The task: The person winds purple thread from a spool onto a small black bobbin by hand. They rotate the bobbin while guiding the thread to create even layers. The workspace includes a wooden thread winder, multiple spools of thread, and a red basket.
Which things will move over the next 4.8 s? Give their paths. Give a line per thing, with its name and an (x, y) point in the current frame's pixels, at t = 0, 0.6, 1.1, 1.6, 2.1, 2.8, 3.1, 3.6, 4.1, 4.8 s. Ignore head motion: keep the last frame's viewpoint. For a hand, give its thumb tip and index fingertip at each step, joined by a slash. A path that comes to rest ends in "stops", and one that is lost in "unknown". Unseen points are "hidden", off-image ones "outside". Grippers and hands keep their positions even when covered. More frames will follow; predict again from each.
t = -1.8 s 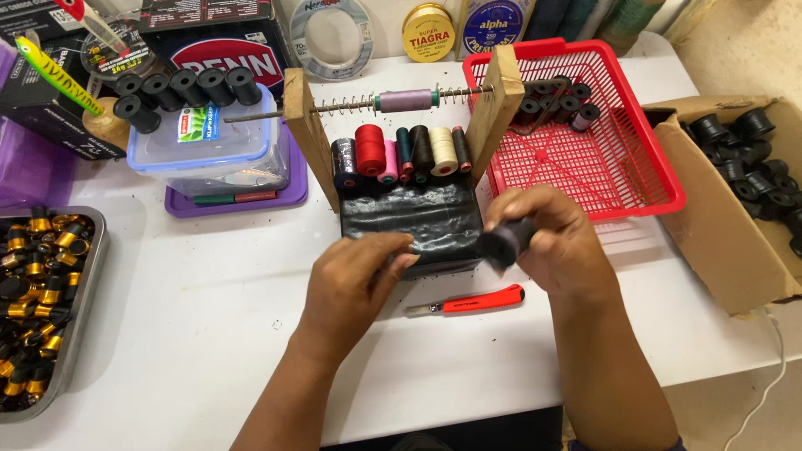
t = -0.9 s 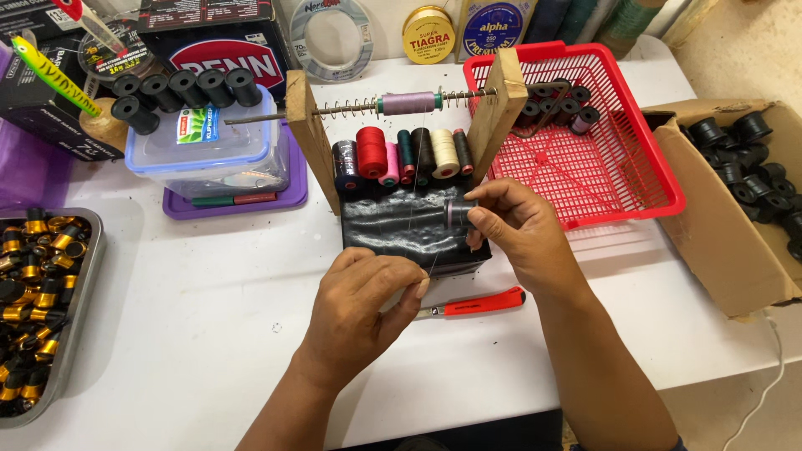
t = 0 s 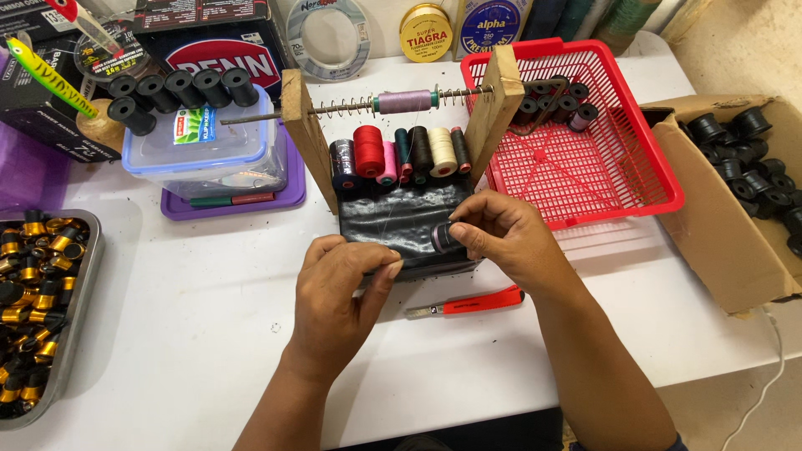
small black bobbin with purple thread band: (450, 237) (438, 269) (440, 270) (442, 268) (449, 275) (459, 235) (447, 230) (432, 235) (425, 244) (430, 243)
left hand: (392, 262)/(395, 263) (379, 247)/(381, 242) (387, 248)/(389, 243) (391, 247)/(393, 244) (404, 253)/(406, 249) (425, 262)/(432, 247) (426, 263)/(434, 246) (415, 254)/(423, 241) (407, 250)/(413, 231) (419, 254)/(422, 233)
right hand: (452, 228)/(455, 223) (446, 272)/(432, 245) (456, 278)/(436, 254) (456, 277)/(442, 261) (463, 281)/(451, 263) (476, 239)/(474, 217) (461, 240)/(464, 215) (432, 255)/(441, 226) (421, 260)/(419, 232) (416, 257)/(419, 233)

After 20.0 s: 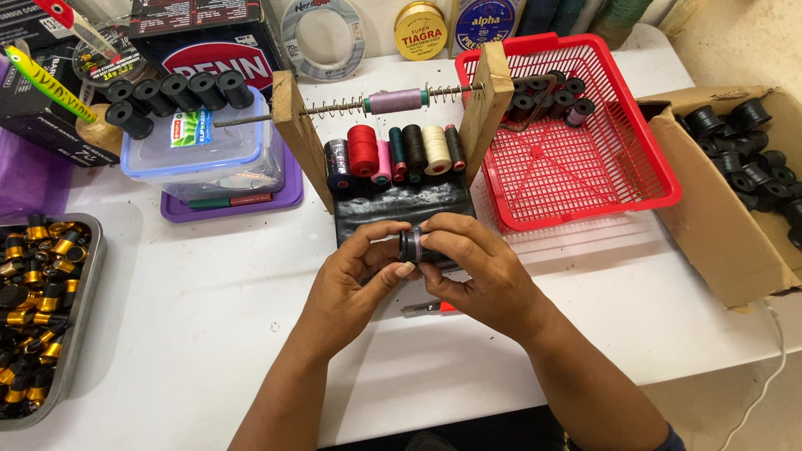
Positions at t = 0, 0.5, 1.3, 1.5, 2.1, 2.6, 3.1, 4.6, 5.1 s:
small black bobbin with purple thread band: (420, 246) (422, 250) (424, 252) (424, 252) (466, 201) (419, 259) (461, 273) (481, 200) (436, 242)
left hand: (411, 268)/(413, 226) (411, 270)/(418, 227) (410, 272)/(418, 231) (412, 271)/(418, 227) (424, 281)/(427, 275) (374, 252)/(376, 258) (397, 255)/(394, 236) (422, 271)/(426, 263) (391, 265)/(391, 267)
right hand: (418, 262)/(414, 239) (417, 263)/(415, 232) (418, 267)/(419, 228) (421, 266)/(418, 233) (477, 208)/(479, 192) (426, 265)/(421, 245) (481, 270)/(462, 249) (500, 190)/(497, 185) (436, 249)/(436, 234)

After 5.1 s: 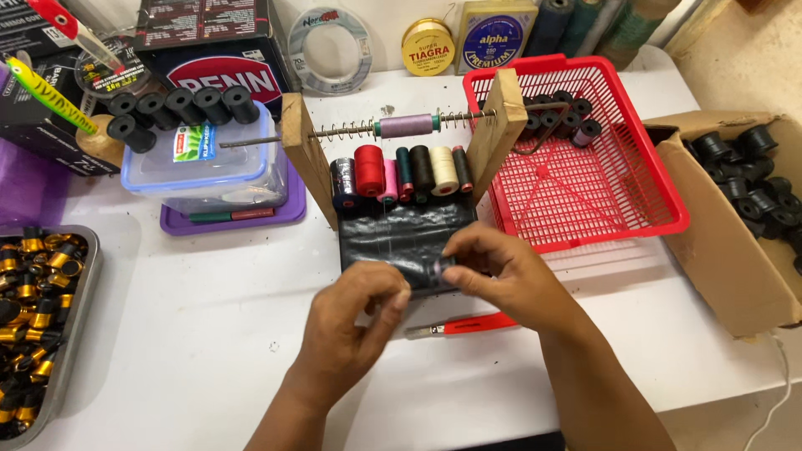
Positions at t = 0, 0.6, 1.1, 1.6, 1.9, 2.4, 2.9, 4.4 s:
small black bobbin with purple thread band: (445, 268) (500, 245) (447, 266) (462, 324) (506, 225) (452, 264) (449, 306) (504, 211)
left hand: (402, 297)/(402, 298) (431, 304)/(429, 274) (402, 300)/(402, 299) (397, 274)/(399, 272) (439, 317)/(442, 291) (401, 305)/(396, 310) (378, 278)/(381, 279) (438, 313)/(435, 314)
right hand: (445, 275)/(446, 259) (529, 239)/(510, 230) (448, 267)/(452, 256) (478, 323)/(464, 296) (536, 216)/(523, 214) (459, 259)/(458, 251) (460, 308)/(452, 289) (537, 189)/(505, 207)

